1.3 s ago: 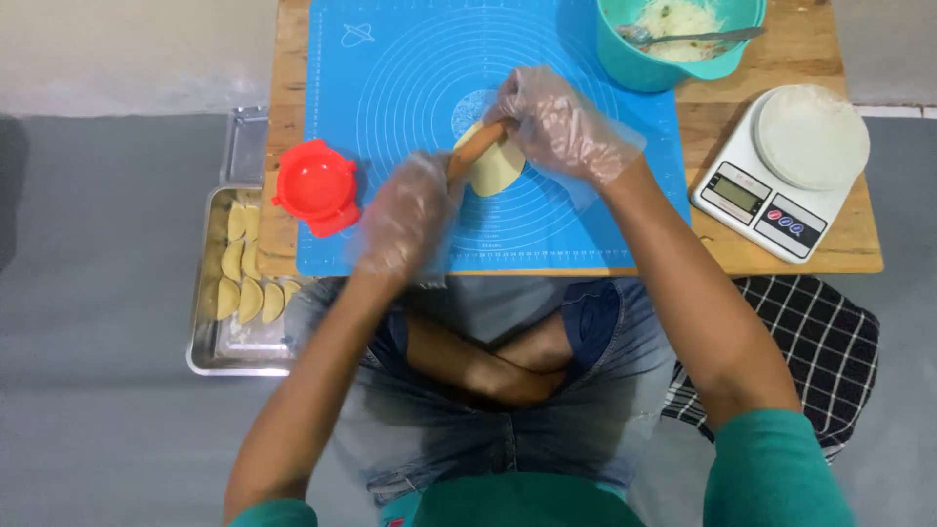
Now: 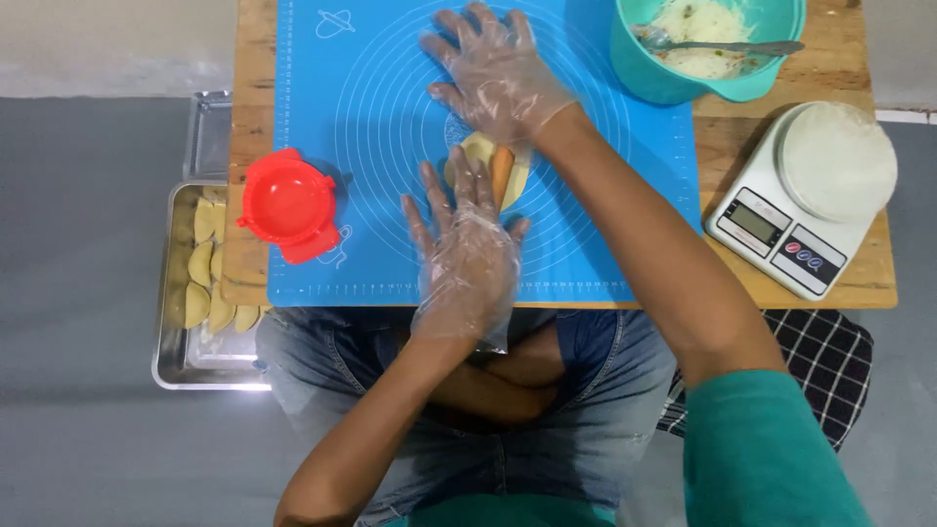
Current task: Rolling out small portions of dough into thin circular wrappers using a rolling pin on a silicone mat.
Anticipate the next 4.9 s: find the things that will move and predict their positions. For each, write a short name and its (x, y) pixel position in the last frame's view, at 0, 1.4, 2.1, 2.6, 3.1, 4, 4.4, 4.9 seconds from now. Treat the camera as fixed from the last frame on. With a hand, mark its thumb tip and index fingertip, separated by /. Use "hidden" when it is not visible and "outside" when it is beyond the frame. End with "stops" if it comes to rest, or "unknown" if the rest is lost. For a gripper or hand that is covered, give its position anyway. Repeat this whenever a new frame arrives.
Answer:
wooden rolling pin: (501, 176) (539, 183) (494, 165) (530, 151) (517, 119) (532, 90) (511, 154) (499, 137)
left hand: (522, 220)/(472, 162) (528, 233)/(529, 223) (444, 180)/(444, 168) (515, 82)/(484, 58) (517, 45)/outside outside (469, 147)/(449, 125) (483, 113)/(424, 79)
right hand: (439, 82)/(433, 38) (565, 125)/(539, 117) (571, 159)/(548, 129) (574, 173)/(562, 147) (519, 113)/(527, 52) (557, 100)/(539, 77) (534, 140)/(510, 143) (477, 69)/(476, 28)

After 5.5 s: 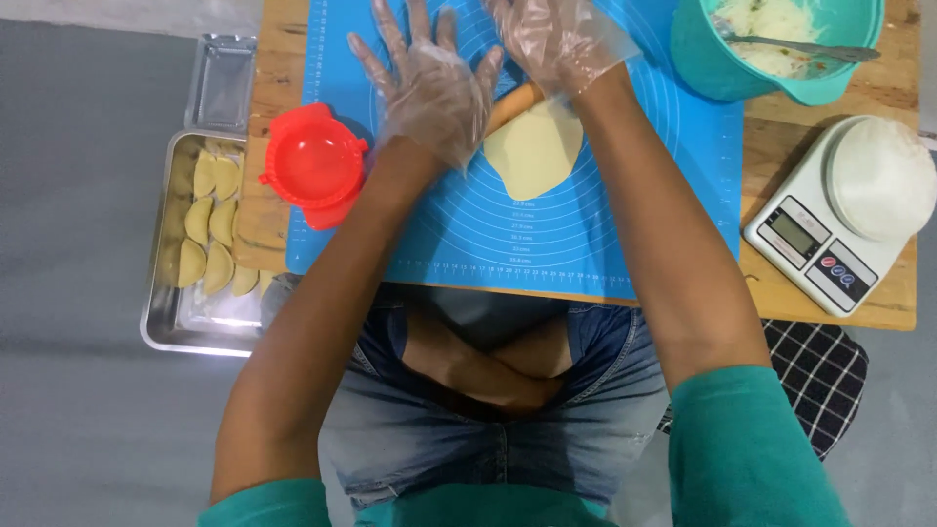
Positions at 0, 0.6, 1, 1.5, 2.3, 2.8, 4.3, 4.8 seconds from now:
wooden rolling pin: (511, 105) (509, 109) (542, 131) (688, 188) (747, 247) stops
flat round dough wrapper: (533, 148) (533, 148) (533, 148) (533, 148) (548, 156) (557, 164) (564, 144) (551, 143)
left hand: (493, 52)/(444, 10) (495, 84)/(456, 84) (464, 115)/(470, 101) (544, 223)/(544, 193) (552, 202)/(538, 193) (559, 189)/(555, 188) (546, 156)/(551, 131) (524, 146)/(520, 123)
right hand: (492, 28)/outside (527, 61)/(517, 48) (586, 115)/(566, 91) (686, 213)/(691, 182) (581, 206)/(575, 225) (576, 178)/(559, 187) (610, 159)/(618, 140) (593, 135)/(581, 131)

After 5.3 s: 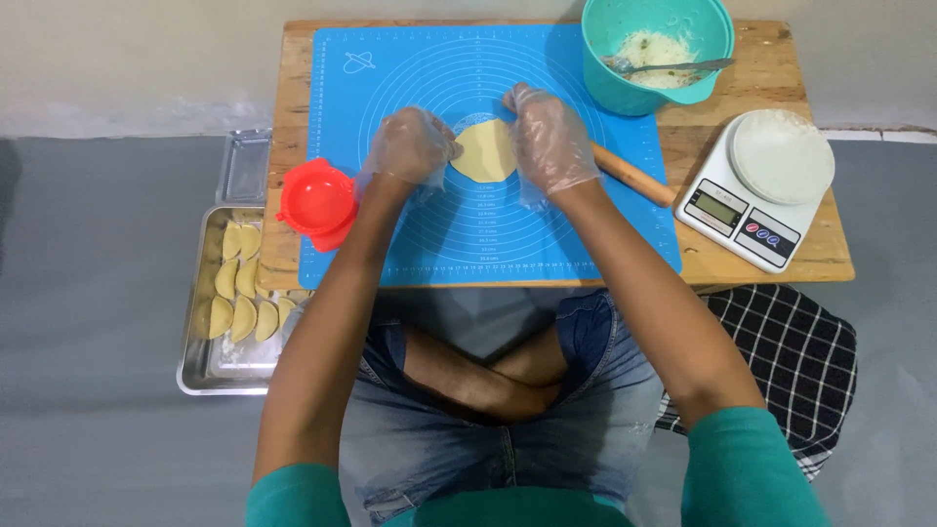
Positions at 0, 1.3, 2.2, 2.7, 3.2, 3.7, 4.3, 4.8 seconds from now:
wooden rolling pin: (597, 155) (510, 146) (494, 130) (488, 124) (486, 128) (485, 132) (491, 149) (498, 160)
left hand: (457, 149)/(447, 141) (478, 74)/(467, 58) (476, 61)/(461, 43) (462, 50)/(445, 54) unknown
right hand: (517, 124)/(509, 106) (505, 161)/(491, 140) (497, 111)/(495, 101) (487, 81)/(492, 58) unknown

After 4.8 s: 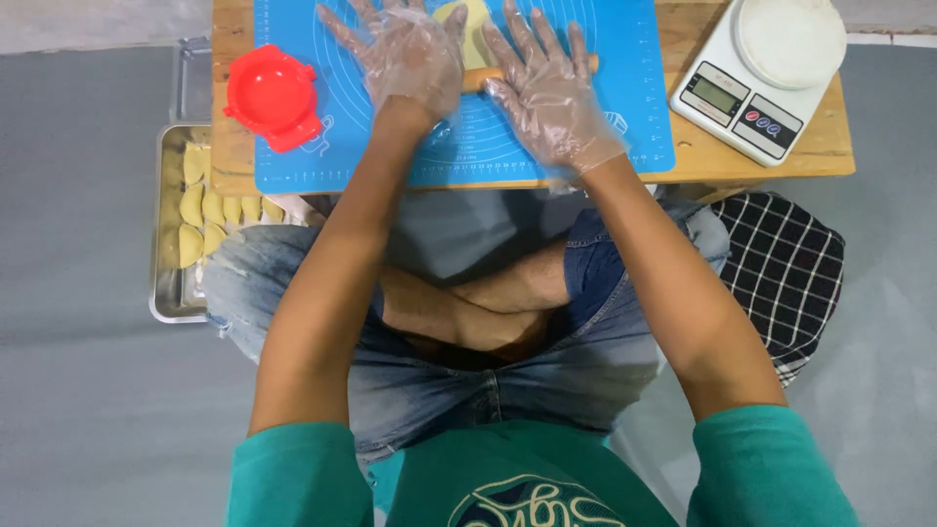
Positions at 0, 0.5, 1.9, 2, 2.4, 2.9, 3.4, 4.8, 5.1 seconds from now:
wooden rolling pin: (486, 79) (491, 106) (465, 108) (461, 109) (458, 119) (561, 92) (582, 70) stops
flat round dough wrapper: (467, 35) (467, 35) (467, 35) (467, 35) (467, 35) (467, 35) (475, 65) (465, 38) (460, 47)
left hand: (460, 5)/outside (446, 93)/(433, 63) (488, 2)/outside (484, 9)/outside (458, 31)/outside (399, 23)/(384, 37) (436, 40)/(429, 38) (429, 16)/(427, 5) (431, 22)/(430, 8)
right hand: (491, 79)/(488, 23) (532, 128)/(522, 71) (445, 144)/(466, 75) (441, 149)/(463, 84) (461, 159)/(470, 98) (595, 142)/(570, 103) (613, 105)/(605, 77) (479, 17)/(482, 27) (479, 42)/(484, 48)

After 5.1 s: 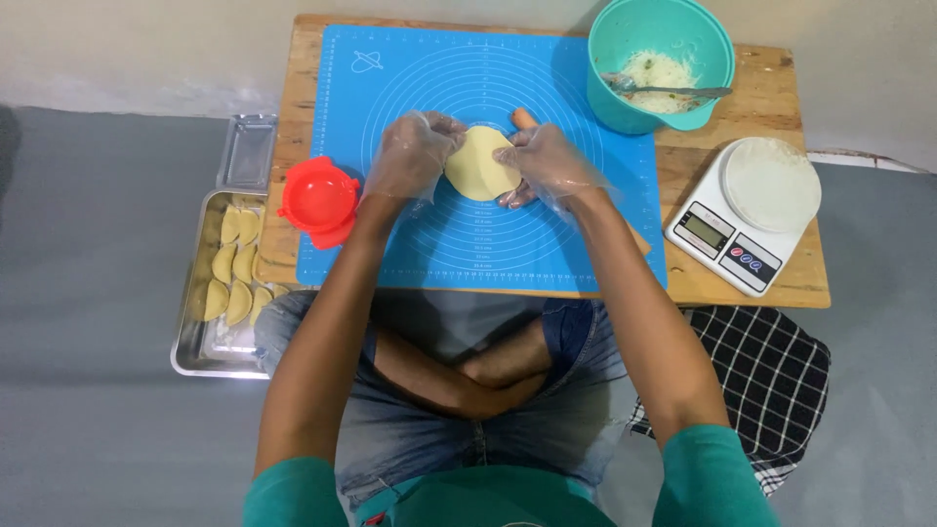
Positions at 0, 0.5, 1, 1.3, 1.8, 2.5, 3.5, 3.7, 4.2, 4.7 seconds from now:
wooden rolling pin: (583, 181) (583, 181) (578, 177) (572, 165) (507, 157) (493, 170) (486, 202) (484, 210) (486, 206) (498, 171)
left hand: (459, 142)/(459, 129) (460, 141)/(465, 132) (479, 151)/(483, 133) (477, 137)/(478, 117) (472, 89)/(465, 73) (502, 82)/(472, 65) (489, 126)/(465, 79) (479, 136)/(458, 90) (459, 129)/(447, 105) (472, 138)/(444, 115)
right hand: (498, 157)/(502, 159) (510, 159)/(520, 151) (574, 171)/(599, 153) (580, 177)/(580, 156) (517, 165)/(505, 143) (510, 179)/(502, 157) (506, 238)/(484, 210) (499, 247)/(482, 223) (525, 218)/(500, 191) (526, 160)/(504, 157)

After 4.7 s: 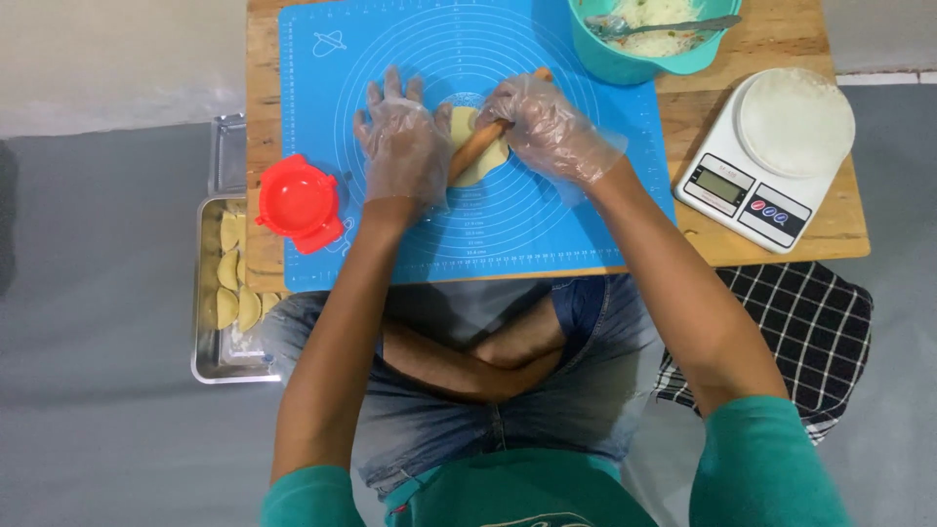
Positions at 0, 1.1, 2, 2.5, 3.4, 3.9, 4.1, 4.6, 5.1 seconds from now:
wooden rolling pin: (480, 142) (494, 142) (503, 183) (494, 141) (485, 158) (495, 197) (487, 181) (486, 143) (506, 162)
left hand: (447, 108)/(415, 85) (488, 128)/(425, 83) (470, 211)/(461, 188) (481, 75)/(460, 48) (477, 92)/(422, 47) (468, 147)/(438, 116) (425, 130)/(409, 107) (450, 94)/(431, 79) (508, 69)/(495, 51)

